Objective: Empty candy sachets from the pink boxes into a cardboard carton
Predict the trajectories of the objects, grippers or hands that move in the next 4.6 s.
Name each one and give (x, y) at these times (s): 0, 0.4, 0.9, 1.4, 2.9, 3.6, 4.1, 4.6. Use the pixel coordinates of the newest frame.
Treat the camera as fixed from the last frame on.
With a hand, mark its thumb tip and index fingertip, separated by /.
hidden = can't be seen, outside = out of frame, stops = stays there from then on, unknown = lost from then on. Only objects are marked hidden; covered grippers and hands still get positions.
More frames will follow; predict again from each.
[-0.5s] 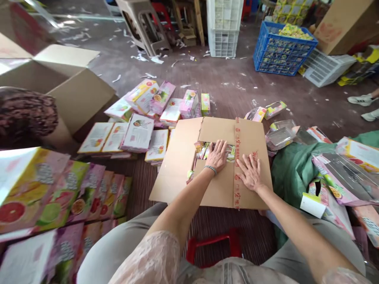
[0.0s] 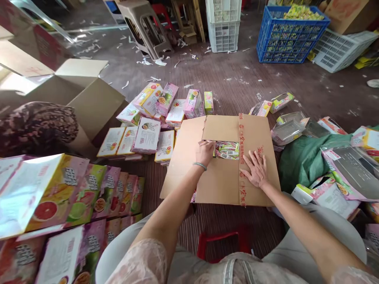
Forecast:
brown cardboard carton: (222, 160) (224, 161) (223, 160) (225, 160) (230, 162) (219, 162) (224, 161) (230, 160)
left hand: (213, 145)/(216, 145) (223, 149)/(222, 143) (170, 166)/(160, 166) (153, 183)/(168, 186) (201, 175)/(193, 164) (218, 182)/(203, 169) unknown
right hand: (242, 169)/(242, 156) (242, 169)/(242, 156) (240, 169)/(242, 156) (239, 168)/(241, 155) (252, 182)/(263, 176) (235, 178)/(256, 173) (325, 242)/(337, 229) (289, 258)/(286, 247)

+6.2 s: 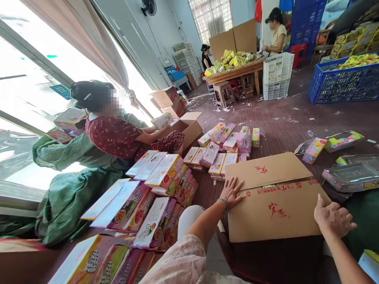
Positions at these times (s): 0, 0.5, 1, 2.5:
brown cardboard carton: (275, 197) (264, 199) (264, 200) (262, 198)
left hand: (244, 197)/(242, 182) (234, 182)/(225, 175) (235, 181)/(227, 180) (234, 182)/(226, 181)
right hand: (321, 197)/(334, 207) (320, 215)/(333, 231) (315, 208)/(329, 201) (255, 160)/(263, 164)

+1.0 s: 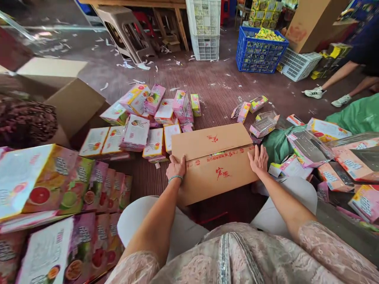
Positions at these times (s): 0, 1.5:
right hand: (249, 153)/(255, 146) (200, 129)/(209, 132)

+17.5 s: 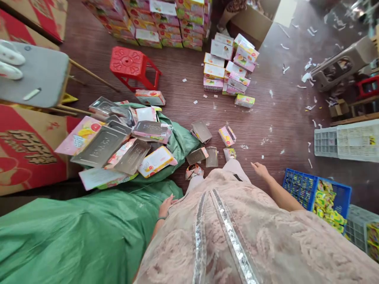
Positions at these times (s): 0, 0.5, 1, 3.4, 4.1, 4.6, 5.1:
right hand: (252, 164)/(253, 170) (263, 149)/(266, 153) (254, 147)/(255, 152) (236, 101)/(242, 103) (206, 100)/(211, 105) (192, 77)/(197, 82) (161, 33)/(166, 35)

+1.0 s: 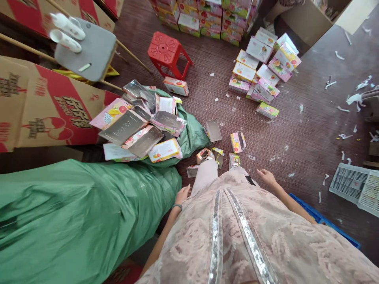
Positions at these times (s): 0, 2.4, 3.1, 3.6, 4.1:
right hand: (257, 170)/(258, 174) (254, 117)/(260, 122) (222, 110)/(226, 116) (215, 83)/(218, 89) (198, 27)/(203, 30)

